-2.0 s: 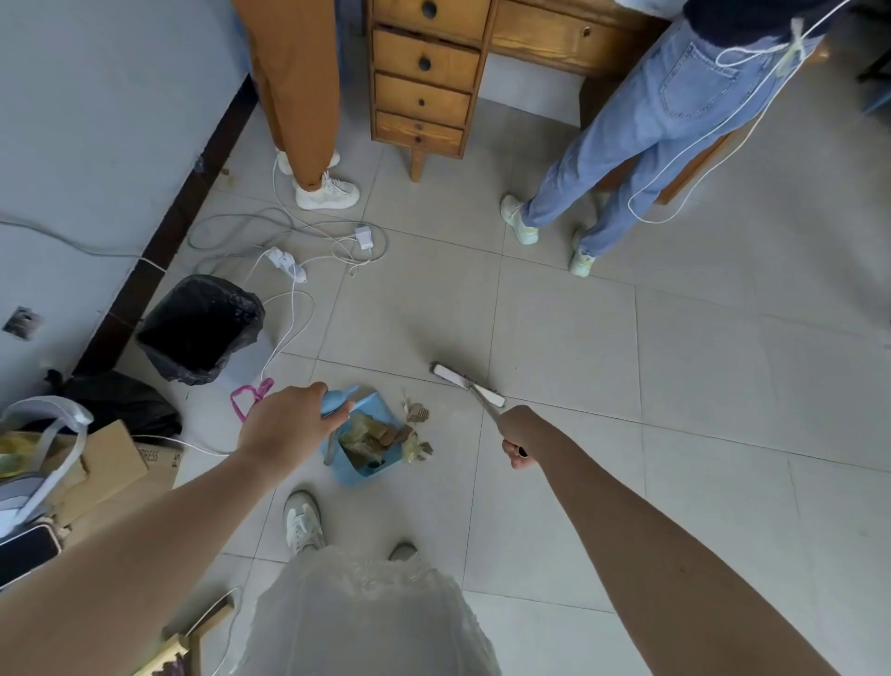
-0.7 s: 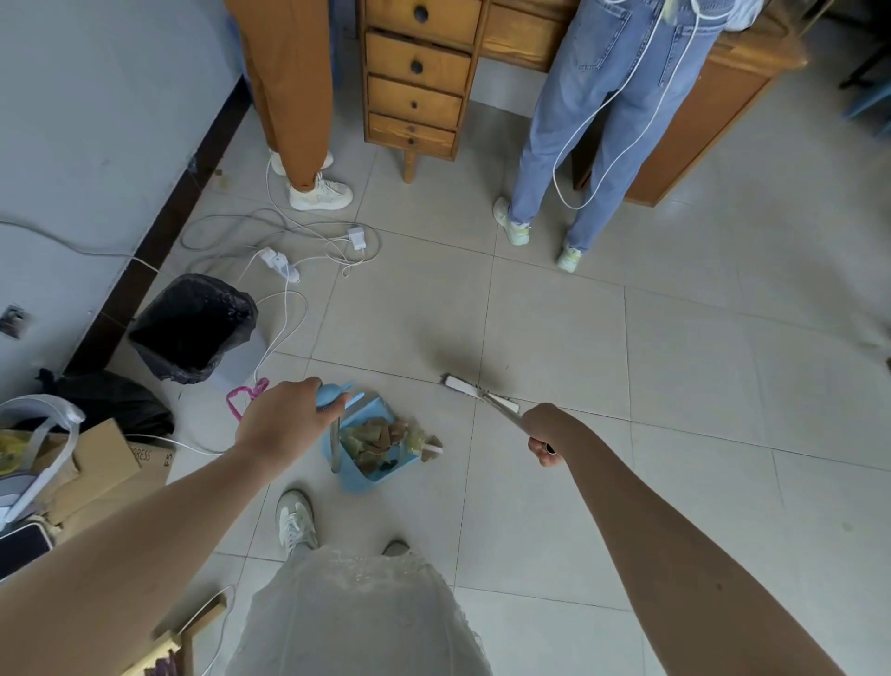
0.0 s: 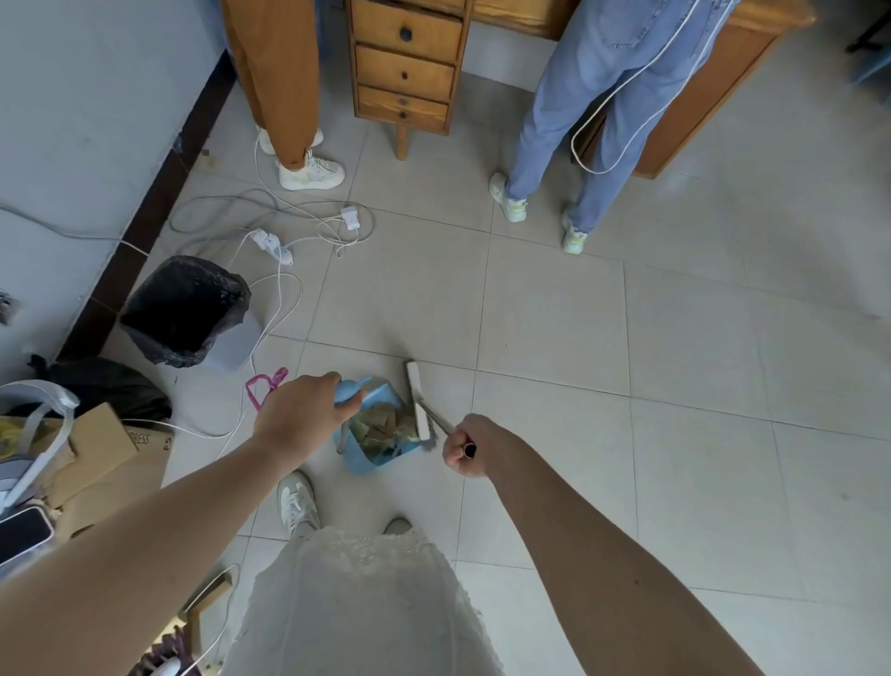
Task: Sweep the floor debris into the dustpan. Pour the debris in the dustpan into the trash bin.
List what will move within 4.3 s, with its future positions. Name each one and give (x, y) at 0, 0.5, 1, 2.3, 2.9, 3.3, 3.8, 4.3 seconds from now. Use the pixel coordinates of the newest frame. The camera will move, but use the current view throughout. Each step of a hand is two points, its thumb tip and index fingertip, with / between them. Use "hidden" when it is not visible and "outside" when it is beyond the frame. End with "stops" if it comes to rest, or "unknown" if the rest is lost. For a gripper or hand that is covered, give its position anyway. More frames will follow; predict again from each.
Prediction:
blue long-handled dustpan: (374, 429) (369, 425) (358, 423) (78, 388) outside outside outside outside
white broom with metal handle: (419, 403) (410, 391) (429, 365) (223, 250) outside outside outside outside
pile of dry leaf debris: (380, 428) (368, 425) (355, 423) (78, 382) outside outside outside hidden
left hand: (358, 394)/(330, 403) (349, 385)/(322, 397) (329, 369)/(303, 386) outside outside outside outside outside
right hand: (465, 441)/(457, 435) (512, 409)/(503, 399) (508, 386)/(502, 378) (349, 199)/(351, 189) (89, 143)/(53, 121) (100, 180)/(65, 163) (170, 184)/(134, 179) (169, 180)/(139, 172)

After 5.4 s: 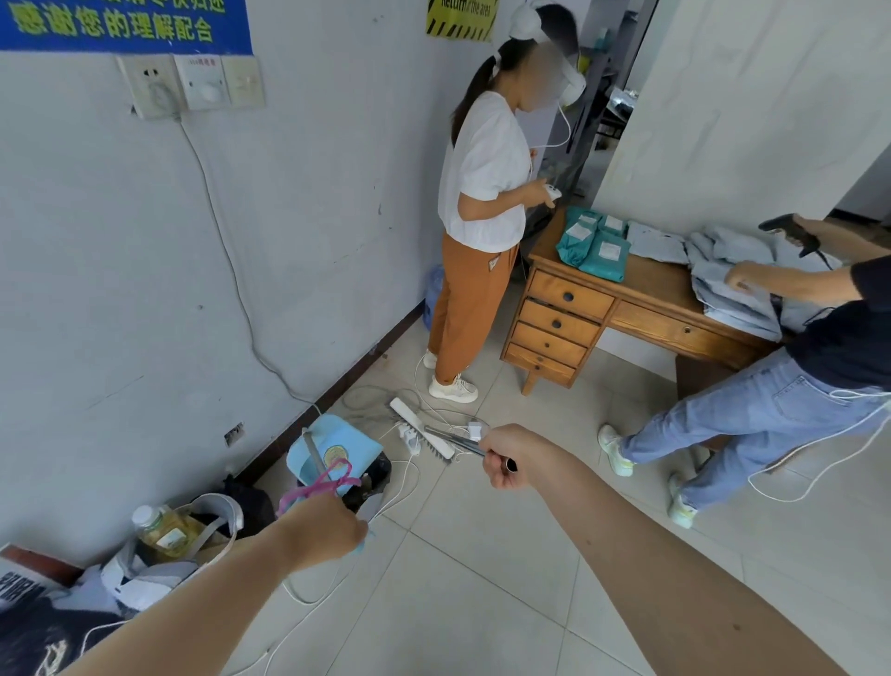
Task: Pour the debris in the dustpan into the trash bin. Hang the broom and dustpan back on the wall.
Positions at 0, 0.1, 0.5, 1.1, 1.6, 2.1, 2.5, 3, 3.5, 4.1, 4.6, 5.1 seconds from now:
blue long-handled dustpan: (334, 454) (332, 460) (338, 455) (343, 457) (431, 536) (462, 523) (461, 515) (458, 472) (445, 397) (386, 262) (383, 203) (383, 148)
white broom with metal handle: (423, 429) (418, 440) (413, 452) (363, 445) (415, 546) (432, 520) (423, 507) (427, 463) (425, 382) (407, 258) (405, 202) (406, 139)
left hand: (323, 520)/(331, 520) (323, 522)/(333, 519) (345, 459)/(340, 430) (362, 393)/(352, 368) (406, 365)/(384, 344) (448, 338)/(429, 321) (452, 324)/(431, 305) (444, 302)/(430, 292) (395, 143)/(378, 161) (360, 126)/(355, 146) (352, 43)/(360, 42) (370, 14)/(376, 14)
right hand: (494, 455)/(488, 454) (494, 458)/(489, 457) (478, 465)/(477, 469) (435, 384)/(423, 383) (384, 233)/(403, 267) (440, 185)/(474, 212) (451, 161)/(479, 196) (461, 212)/(467, 197) (425, 258)/(426, 246) (393, 201)/(389, 197) (400, 146)/(395, 136) (405, 71)/(401, 77)

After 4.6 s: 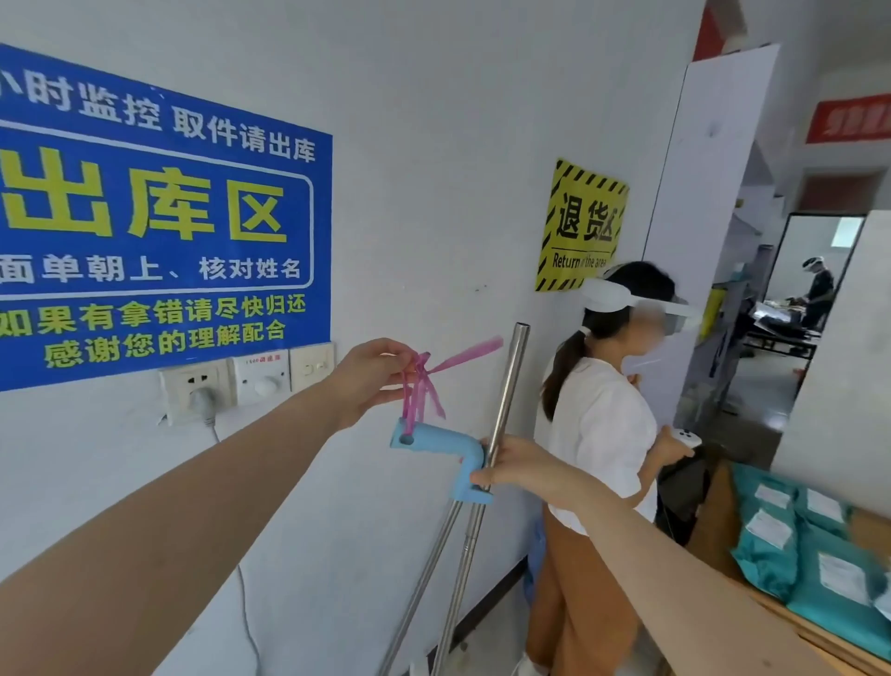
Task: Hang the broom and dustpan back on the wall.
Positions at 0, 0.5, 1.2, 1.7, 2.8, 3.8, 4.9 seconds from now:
blue long-handled dustpan: (418, 592) (444, 469) (481, 400) (487, 378) (491, 374) (498, 376) (489, 412)
white broom with metal handle: (464, 571) (481, 455) (500, 377) (504, 361) (505, 362) (508, 362) (506, 402)
left hand: (407, 360)/(416, 360) (449, 312)/(457, 310) (452, 295)/(456, 289) (477, 283)/(481, 278) (469, 304)/(479, 294) (465, 302)/(473, 300) (488, 299)/(483, 306)
right hand: (465, 478)/(463, 455) (492, 360)/(488, 363) (454, 308)/(450, 315) (474, 292)/(474, 296) (483, 292)/(478, 291) (480, 302)/(485, 294) (529, 288)/(517, 293)

